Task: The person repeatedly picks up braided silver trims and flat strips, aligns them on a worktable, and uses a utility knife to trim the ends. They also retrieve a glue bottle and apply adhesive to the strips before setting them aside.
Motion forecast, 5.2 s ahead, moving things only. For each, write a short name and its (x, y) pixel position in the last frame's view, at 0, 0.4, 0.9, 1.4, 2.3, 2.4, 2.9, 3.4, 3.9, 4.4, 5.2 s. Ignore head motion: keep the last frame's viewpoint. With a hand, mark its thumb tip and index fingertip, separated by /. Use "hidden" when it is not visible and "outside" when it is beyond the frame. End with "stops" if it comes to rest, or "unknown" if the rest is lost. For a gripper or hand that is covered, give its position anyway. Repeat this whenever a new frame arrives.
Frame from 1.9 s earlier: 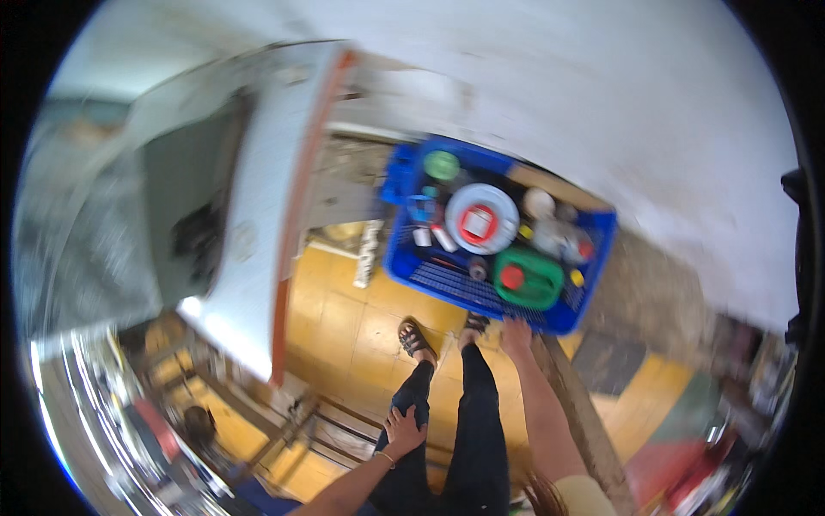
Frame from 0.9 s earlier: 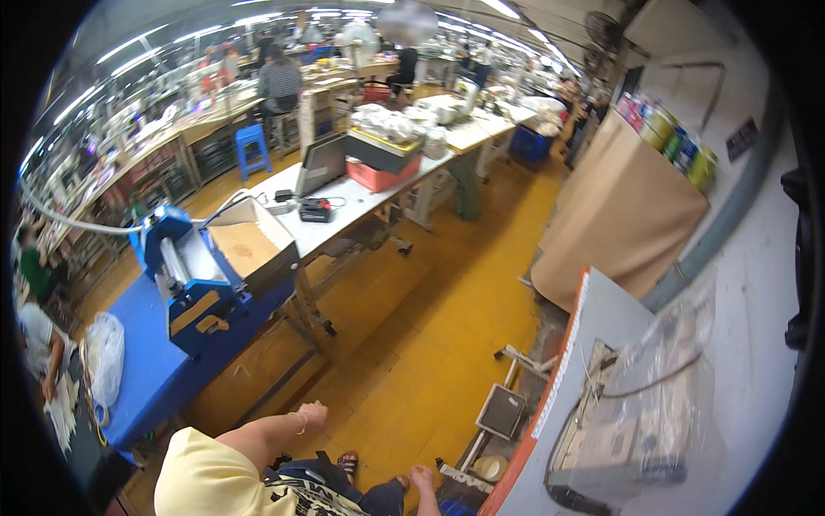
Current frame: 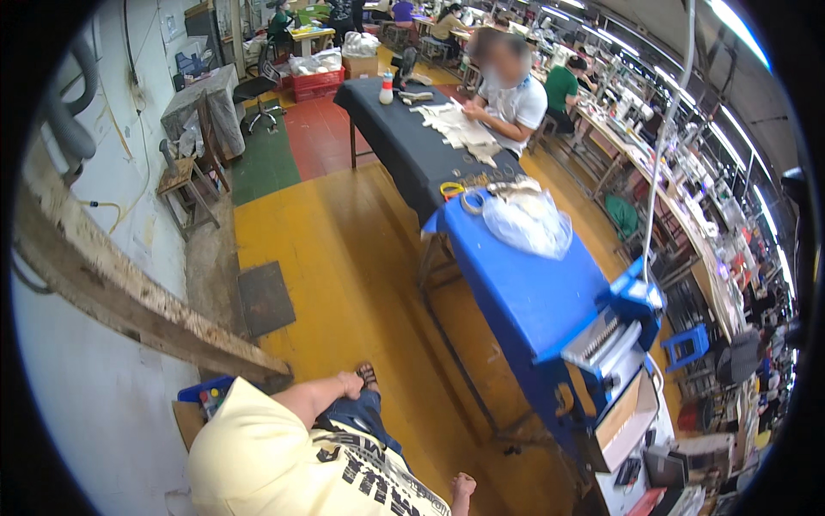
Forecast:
glue bottle with red label and blue cap: (387, 89) (387, 89) (387, 89) (387, 89) (387, 89) (386, 89) (393, 80) (392, 80) (392, 81) (392, 83) (367, 72)
left hand: (360, 395)/(354, 390) (335, 332)/(329, 329) (290, 277)/(284, 283) (265, 210)/(261, 213) (325, 151)/(325, 155) (319, 151)/(318, 155) (322, 148)/(321, 152) (326, 145)/(321, 150) (321, 149)/(317, 151) (322, 147)/(320, 150) (304, 130)/(304, 133)
right hand: (456, 473)/(454, 473) (421, 356)/(424, 359) (395, 246)/(398, 249) (364, 137)/(367, 140) (373, 96)/(388, 92) (373, 94)/(387, 90) (378, 79)/(382, 72) (380, 81)/(383, 73) (380, 82)/(384, 73) (380, 81)/(383, 73) (375, 66)/(391, 72)

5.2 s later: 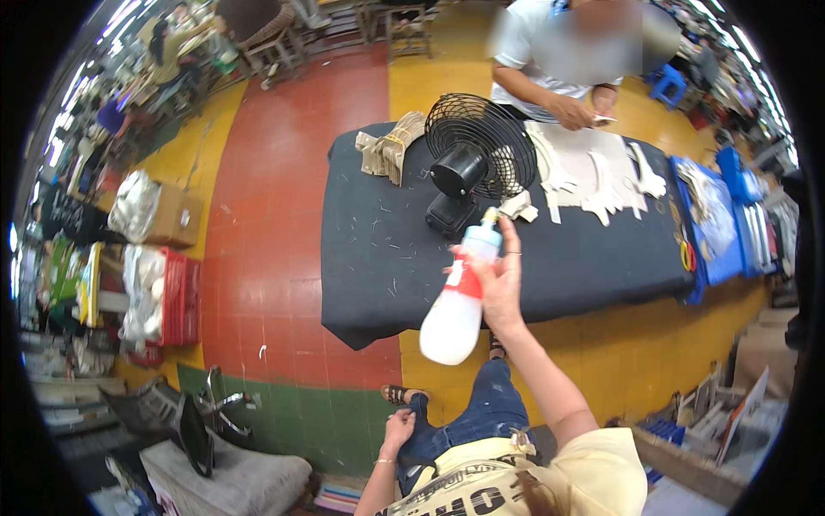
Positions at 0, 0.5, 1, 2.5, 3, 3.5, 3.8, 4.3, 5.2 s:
glue bottle with red label and blue cap: (463, 289) (335, 321) (215, 206) outside outside outside outside outside outside
left hand: (411, 414)/(407, 411) (322, 371)/(332, 355) (200, 257)/(241, 240) outside outside outside outside (613, 2)/outside (622, 2)/(624, 2)
right hand: (466, 258)/(498, 220) (320, 287)/(349, 242) (213, 175)/(217, 160) outside outside outside outside outside (636, 4)/(634, 4)

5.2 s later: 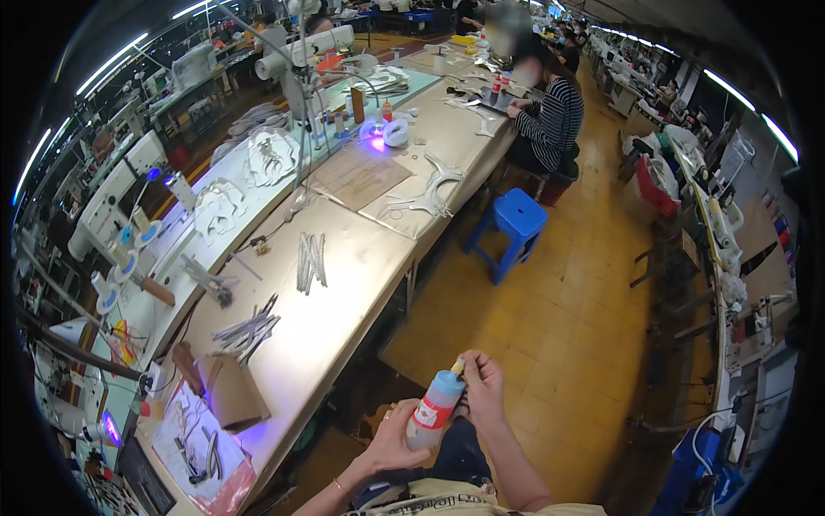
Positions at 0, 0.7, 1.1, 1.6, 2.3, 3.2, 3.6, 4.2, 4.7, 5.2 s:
glue bottle with red label and blue cap: (433, 412) (533, 271) (526, 201) (503, 155) (509, 163) (492, 144) (491, 142) (498, 132) (563, 124) (582, 137)
left hand: (432, 446)/(425, 401) (540, 290)/(520, 284) (535, 215)/(522, 207) (514, 165)/(500, 166) (518, 163)/(508, 163) (499, 153)/(488, 149) (498, 152)/(490, 148) (508, 142)/(502, 140) (565, 126)/(562, 130) (586, 140)/(576, 139)
right hand: (466, 356)/(455, 356) (546, 243)/(541, 247) (529, 182)/(526, 185) (500, 141)/(499, 143) (502, 92)/(511, 91) (493, 135)/(490, 132) (492, 132)/(488, 131) (495, 116)/(495, 121) (554, 102)/(555, 107) (572, 108)/(570, 114)

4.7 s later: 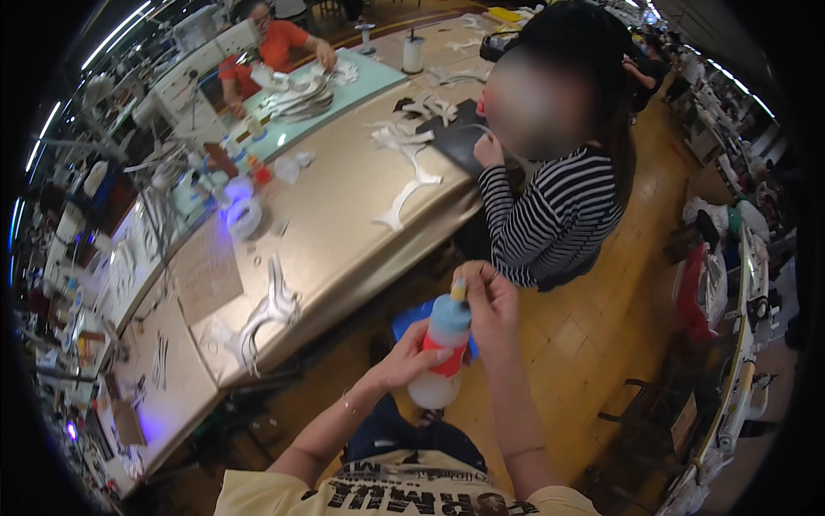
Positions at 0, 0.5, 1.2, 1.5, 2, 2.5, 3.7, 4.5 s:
glue bottle with red label and blue cap: (443, 351) (437, 455) (205, 512) (168, 511) (119, 466) (116, 431) (122, 433) (126, 432)
left hand: (450, 356)/(460, 341) (456, 432)/(453, 399) (230, 497)/(210, 487) (193, 494)/(170, 490) (141, 459)/(118, 460) (131, 424)/(112, 422) (145, 427)/(127, 420) (149, 426)/(126, 418)
right hand: (463, 272)/(456, 288) (450, 363)/(434, 375) (189, 481)/(190, 471) (173, 495)/(166, 489) (129, 462)/(125, 458) (121, 426)/(123, 423) (132, 430)/(131, 424) (138, 430)/(136, 424)

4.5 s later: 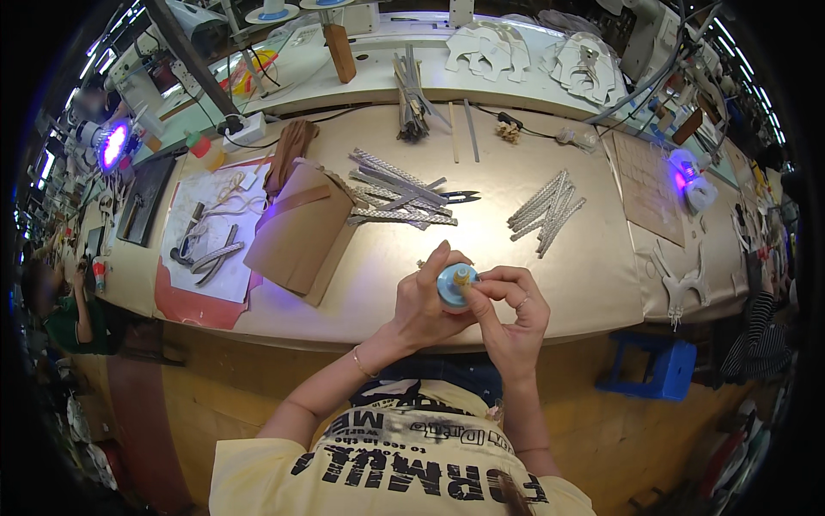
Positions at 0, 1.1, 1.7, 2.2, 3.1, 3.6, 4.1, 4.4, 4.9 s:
glue bottle with red label and blue cap: (456, 289) (607, 265) (615, 165) (610, 155) stops
few flat grey and tan strips: hidden hidden hidden hidden hidden hidden (434, 155) (496, 192) (502, 279)
left hand: (489, 302)/(452, 245) (480, 300)/(486, 275) (475, 180)/(473, 171) (475, 167)/(474, 165) (421, 102)/(389, 105) (427, 152)/(431, 130) (420, 143)/(423, 134) (419, 145)/(424, 126) (494, 249)/(500, 231)
right hand: (463, 298)/(477, 280) (628, 261)/(583, 249) (634, 166)/(609, 147) (572, 162)/(555, 156) (417, 139)/(435, 134) (431, 142)/(433, 140) (457, 177)/(453, 175) (536, 243)/(528, 247) (539, 285)/(540, 285)

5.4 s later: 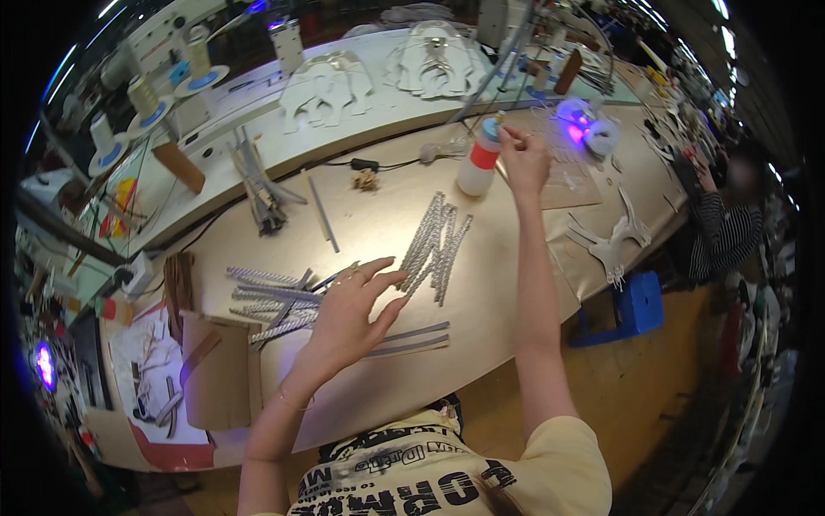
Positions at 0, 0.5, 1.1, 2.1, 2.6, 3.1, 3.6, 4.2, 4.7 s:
glue bottle with red label and blue cap: (482, 157) (484, 161) (360, 206) (323, 214) (354, 195) (360, 203) stops
black thread snips: (335, 277) (335, 277) (335, 277) (387, 249) (421, 231) (368, 187) (359, 183) (396, 199) (397, 198)
few flat grey and tan strips: (406, 342) (406, 342) (406, 342) (406, 342) (406, 342) (406, 342) (406, 342) (406, 342) (380, 349)
left hand: (402, 304)/(403, 278) (373, 359)/(369, 335) (148, 411)/(144, 407) (337, 241)/(309, 232) (357, 185)/(349, 182) (349, 190)/(349, 189) (352, 194)/(351, 194) (287, 235)/(279, 231) (348, 359)/(345, 351)
right hand: (505, 133)/(517, 131) (496, 129)/(515, 117) (376, 174)/(398, 146) (358, 288)/(375, 283) (431, 227)/(426, 200) (383, 197)/(368, 170) (382, 192)/(365, 168) (396, 194)/(404, 177) (387, 345)/(391, 333)

